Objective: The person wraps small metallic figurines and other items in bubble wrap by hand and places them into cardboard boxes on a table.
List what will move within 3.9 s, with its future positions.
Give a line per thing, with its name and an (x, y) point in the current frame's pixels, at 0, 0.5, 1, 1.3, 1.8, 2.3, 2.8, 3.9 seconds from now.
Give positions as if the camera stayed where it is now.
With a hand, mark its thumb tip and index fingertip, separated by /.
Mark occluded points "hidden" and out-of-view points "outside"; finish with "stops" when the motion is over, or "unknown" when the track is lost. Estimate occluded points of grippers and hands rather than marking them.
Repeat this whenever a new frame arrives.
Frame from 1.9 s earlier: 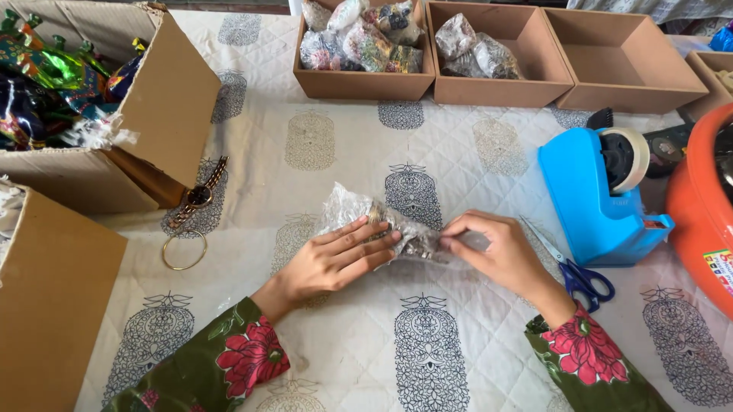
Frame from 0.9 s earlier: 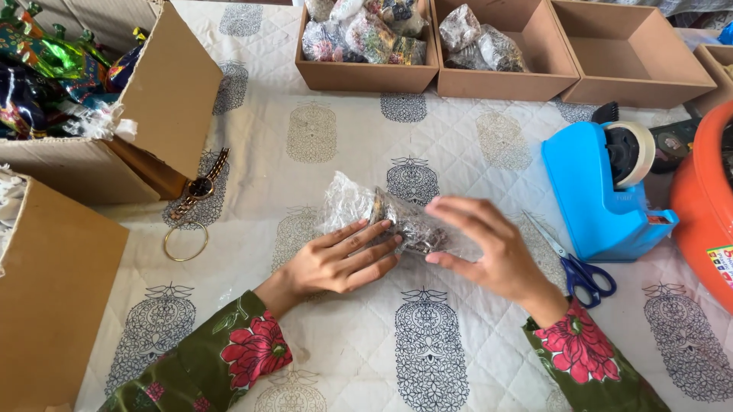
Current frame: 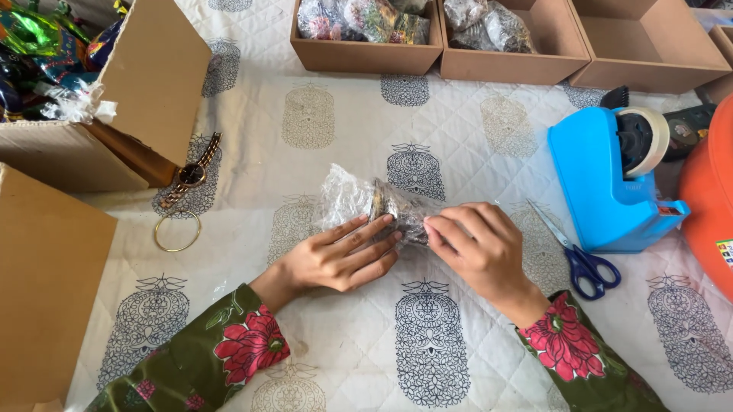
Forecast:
bubble-wrapped metallic figurine: (394, 211) (393, 211) (391, 210) (386, 202) (386, 203) (391, 202) (399, 212) (421, 205)
left hand: (377, 254)/(389, 249) (378, 252)/(390, 246) (376, 245)/(391, 239) (372, 236)/(395, 219) (376, 234)/(399, 224) (377, 245)/(400, 247) (387, 227)/(404, 209) (395, 226)/(422, 231)
right hand: (432, 225)/(433, 220) (451, 207)/(456, 208) (462, 216)/(448, 195) (451, 230)/(450, 225) (440, 248)/(454, 240) (427, 234)/(409, 219) (434, 241)/(430, 219) (447, 211)/(453, 186)

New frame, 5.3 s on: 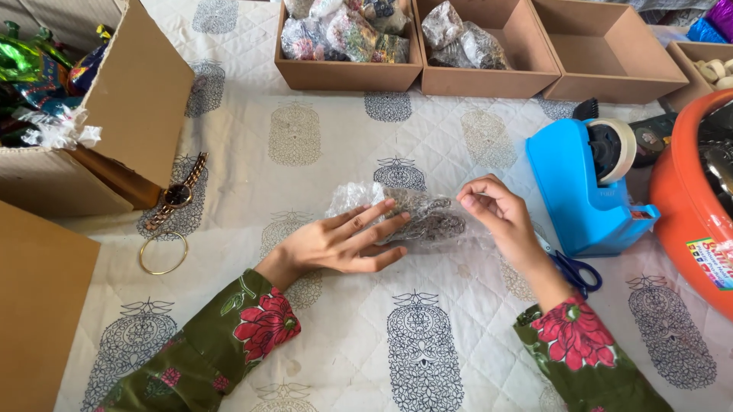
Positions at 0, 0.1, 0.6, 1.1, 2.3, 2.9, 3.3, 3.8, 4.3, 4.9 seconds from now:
bubble-wrapped metallic figurine: (410, 215) (411, 218) (410, 216) (413, 210) (413, 211) (417, 210) (415, 208) (398, 206) stops
left hand: (389, 243)/(403, 244) (388, 244)/(401, 244) (378, 235)/(403, 256) (381, 237)/(405, 244) (375, 239)/(411, 235) (374, 237)/(412, 232) (377, 234)/(412, 231) (378, 234)/(411, 233) (380, 237)/(406, 238) (376, 233)/(404, 229)
right hand: (470, 197)/(466, 197) (475, 204)/(470, 204) (460, 216)/(471, 169) (552, 171)/(560, 164) (662, 199)/(679, 179) (648, 232)/(668, 242) (650, 242)/(674, 248) (429, 201)/(450, 193) (423, 198)/(446, 203) (435, 225)/(462, 227)

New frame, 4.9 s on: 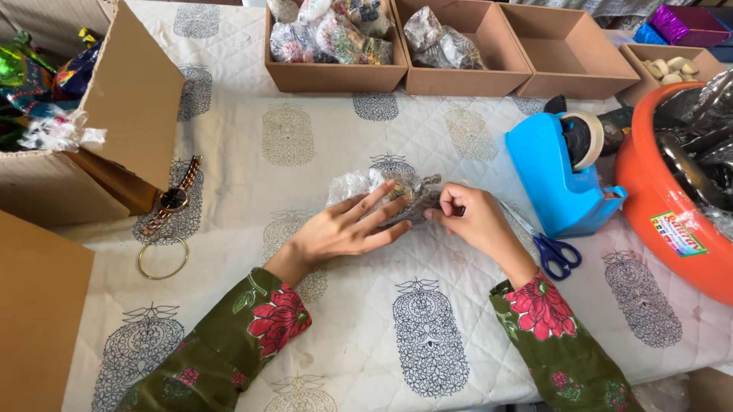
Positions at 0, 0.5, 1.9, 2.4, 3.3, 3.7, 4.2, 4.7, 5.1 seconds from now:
bubble-wrapped metallic figurine: (393, 197) (395, 199) (414, 190) (409, 199) (423, 191) (419, 189) (419, 187) (414, 186) (422, 169)
left hand: (377, 227)/(405, 220) (380, 222)/(410, 219) (378, 198)/(371, 162) (398, 202)/(369, 167) (419, 212)/(401, 194) (405, 203)/(386, 190) (411, 216)/(393, 202) (405, 213)/(384, 196) (401, 213)/(380, 196)
right hand: (430, 217)/(455, 217) (422, 210)/(421, 202) (410, 208)/(438, 195) (407, 226)/(431, 202) (431, 195)/(444, 183) (416, 206)/(433, 187) (424, 198)/(440, 185) (427, 207)/(431, 187) (423, 216)/(417, 200)

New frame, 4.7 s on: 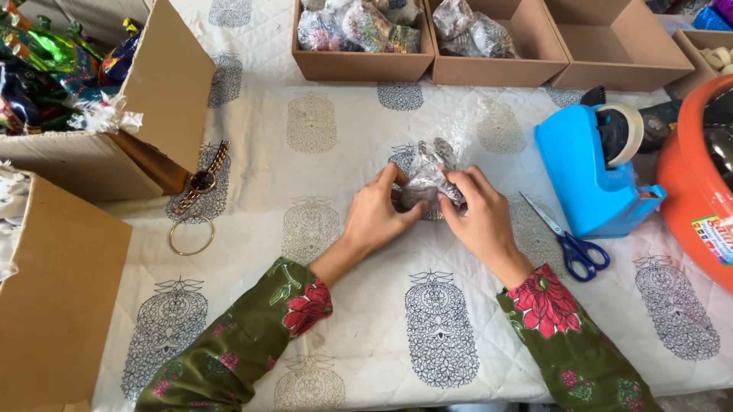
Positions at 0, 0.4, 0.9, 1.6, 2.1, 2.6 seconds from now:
bubble-wrapped metallic figurine: (431, 175) (439, 158) (428, 160) (444, 191) (443, 195) (419, 203)
left hand: (420, 202)/(400, 184) (416, 201)/(395, 184) (393, 201)/(401, 179) (422, 209)/(400, 160) (405, 213)/(404, 153) (387, 174)/(388, 174)
right hand: (442, 196)/(447, 177) (437, 206)/(431, 189) (451, 207)/(431, 190) (466, 205)/(458, 172) (443, 227)/(479, 146) (466, 207)/(458, 198)

